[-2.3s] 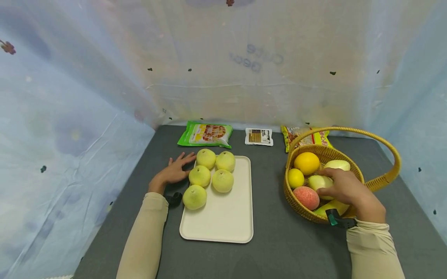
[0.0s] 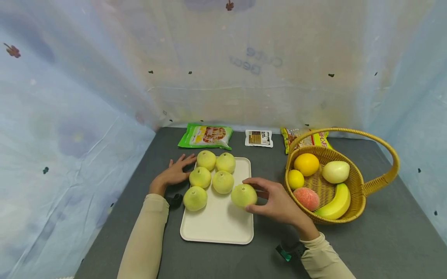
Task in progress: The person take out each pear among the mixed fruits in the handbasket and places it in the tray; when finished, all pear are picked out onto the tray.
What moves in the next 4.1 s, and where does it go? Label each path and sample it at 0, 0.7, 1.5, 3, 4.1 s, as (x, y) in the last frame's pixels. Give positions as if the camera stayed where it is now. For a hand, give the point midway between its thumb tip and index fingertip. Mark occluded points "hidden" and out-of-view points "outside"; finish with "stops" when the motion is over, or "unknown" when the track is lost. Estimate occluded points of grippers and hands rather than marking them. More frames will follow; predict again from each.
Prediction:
pale yellow-green pear: (244, 196) (221, 199) stops
pale yellow-green pear: (336, 172) (336, 172) (336, 172) (332, 172) (326, 174)
right hand: (241, 198) (217, 201) (232, 195) (323, 171) (320, 173)

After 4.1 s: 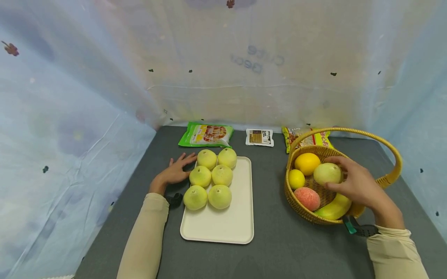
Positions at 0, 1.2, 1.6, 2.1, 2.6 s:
pale yellow-green pear: (328, 174) (241, 209) (215, 223) (205, 226) hidden
right hand: (321, 173) (236, 209) (209, 224) (197, 229) unknown

